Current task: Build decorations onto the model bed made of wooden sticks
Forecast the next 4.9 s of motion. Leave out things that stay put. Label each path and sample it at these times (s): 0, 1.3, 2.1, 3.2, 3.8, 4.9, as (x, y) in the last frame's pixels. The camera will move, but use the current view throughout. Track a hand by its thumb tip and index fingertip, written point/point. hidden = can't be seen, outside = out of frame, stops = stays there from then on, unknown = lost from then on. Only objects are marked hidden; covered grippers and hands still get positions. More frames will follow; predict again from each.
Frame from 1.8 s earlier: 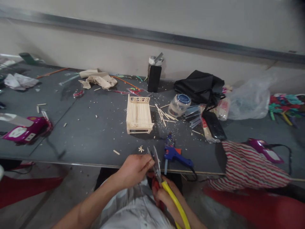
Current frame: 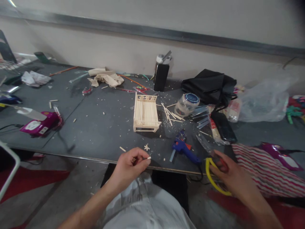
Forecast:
blue hot glue gun: (182, 148) (183, 155) (176, 155) (178, 157) (183, 152) (190, 154)
small wooden flower decoration: (147, 147) (147, 147) (148, 149) (147, 148) (151, 145) (155, 145)
left hand: (149, 160)/(147, 160) (145, 148)/(145, 147) (142, 150)/(145, 151) (143, 151)/(145, 151) (152, 149)/(148, 148) (157, 147)/(154, 152)
right hand: (212, 164)/(214, 152) (184, 161)/(175, 157) (177, 157)/(169, 166) (178, 165)/(175, 163) (186, 157)/(185, 149) (159, 157)/(152, 155)

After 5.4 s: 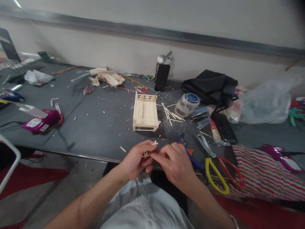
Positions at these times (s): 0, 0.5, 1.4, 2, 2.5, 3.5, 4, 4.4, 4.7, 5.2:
blue hot glue gun: (188, 153) (188, 153) (188, 153) (188, 153) (188, 153) (188, 153) (188, 153) (188, 153) (181, 152) (180, 152)
small wooden flower decoration: (155, 144) (157, 146) (159, 153) (159, 155) (159, 154) (166, 152) (159, 152) (151, 131) (150, 128) (151, 128)
left hand: (156, 146)/(153, 150) (159, 150)/(155, 150) (155, 157)/(155, 158) (153, 160)/(156, 161) (154, 158)/(156, 158) (169, 154)/(163, 155) (164, 155)/(160, 157) (150, 136)/(150, 135) (149, 131)/(149, 130) (148, 131)/(149, 130)
right hand: (159, 157)/(150, 154) (159, 156)/(156, 157) (165, 152)/(163, 154) (165, 154)/(163, 157) (169, 155)/(166, 149) (171, 151)/(168, 151) (163, 151)/(161, 154) (185, 147)/(181, 139) (189, 160)/(186, 144) (185, 150)/(180, 140)

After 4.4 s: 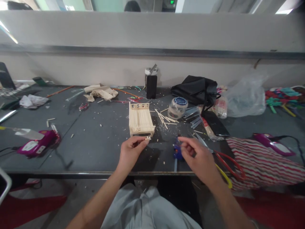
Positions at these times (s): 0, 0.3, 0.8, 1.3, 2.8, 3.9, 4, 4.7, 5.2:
small wooden flower decoration: (148, 137) (147, 135) (148, 134) (140, 139) (149, 132) (151, 130) (151, 130) (153, 131) (155, 148)
left hand: (148, 142)/(147, 141) (146, 137)/(146, 136) (145, 137)/(146, 136) (138, 141)/(140, 140) (145, 135)/(146, 130) (149, 131)/(150, 131) (149, 131)/(150, 131) (151, 134)/(151, 132) (155, 148)/(152, 150)
right hand: (182, 148)/(177, 140) (189, 160)/(184, 146) (182, 150)/(177, 141) (178, 152)/(179, 143) (155, 131)/(153, 131) (154, 129)/(155, 132) (154, 129)/(155, 132) (155, 133)/(156, 133) (159, 147)/(158, 147)

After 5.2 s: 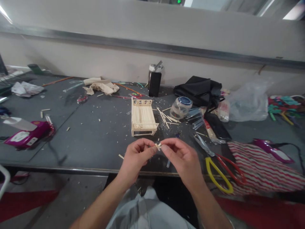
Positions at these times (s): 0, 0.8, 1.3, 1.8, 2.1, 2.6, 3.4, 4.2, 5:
small wooden flower decoration: (158, 146) (160, 153) (159, 154) (160, 152) (158, 152) (157, 150) (154, 150) (157, 154) (160, 159)
left hand: (158, 147)/(155, 148) (161, 155)/(161, 158) (162, 156)/(161, 161) (162, 155)/(160, 159) (160, 154)/(159, 159) (155, 152)/(156, 155) (154, 151)/(154, 153) (155, 156)/(157, 157) (159, 160)/(158, 166)
right hand: (163, 146)/(161, 146) (165, 153)/(164, 157) (163, 155)/(162, 159) (165, 153)/(162, 155) (163, 152)/(161, 156) (165, 151)/(160, 145) (166, 149)/(161, 144) (161, 155)/(160, 156) (165, 159)/(162, 159)

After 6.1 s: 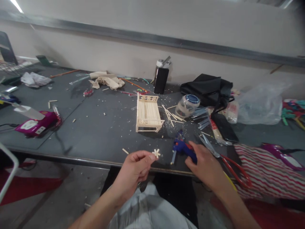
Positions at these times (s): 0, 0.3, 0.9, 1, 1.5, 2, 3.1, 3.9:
blue hot glue gun: (182, 147) (209, 145) (192, 162) (191, 162) (192, 164) (189, 167) (188, 188) (193, 193)
small wooden flower decoration: (156, 153) (154, 152) (164, 160) (164, 161) (165, 164) (163, 169) (154, 156) (152, 155)
left hand: (155, 155)/(155, 160) (155, 155)/(153, 158) (158, 168)/(161, 162) (158, 170)/(163, 164) (163, 165)/(164, 171) (163, 170)/(163, 177) (154, 157)/(154, 161) (152, 155)/(152, 160)
right hand: (190, 155)/(188, 143) (202, 152)/(200, 149) (171, 161)/(172, 164) (168, 164)/(170, 173) (170, 164)/(169, 168) (169, 172)/(166, 170) (176, 191)/(183, 200) (178, 193)/(185, 199)

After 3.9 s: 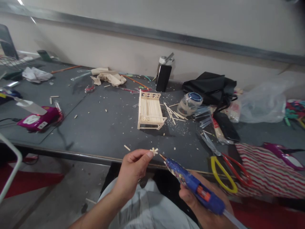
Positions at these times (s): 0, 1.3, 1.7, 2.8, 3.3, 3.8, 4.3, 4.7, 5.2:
scissors with red and yellow handles: (223, 162) (222, 161) (222, 159) (224, 148) (217, 154) (193, 177) (190, 179) (189, 181) (191, 182)
blue hot glue gun: (196, 188) (186, 148) stops
small wooden flower decoration: (154, 151) (165, 146) (174, 142) (183, 154) (180, 159) (171, 151) (166, 151) (165, 153) (163, 153)
left hand: (154, 152)/(154, 157) (162, 146)/(161, 154) (171, 146)/(172, 145) (162, 139)/(154, 149) (182, 155)/(176, 161) (173, 148)/(166, 154) (172, 152)/(166, 156) (173, 155)/(165, 158) (173, 157)/(165, 159)
right hand: (180, 188)/(187, 194) (222, 168)/(221, 155) unknown

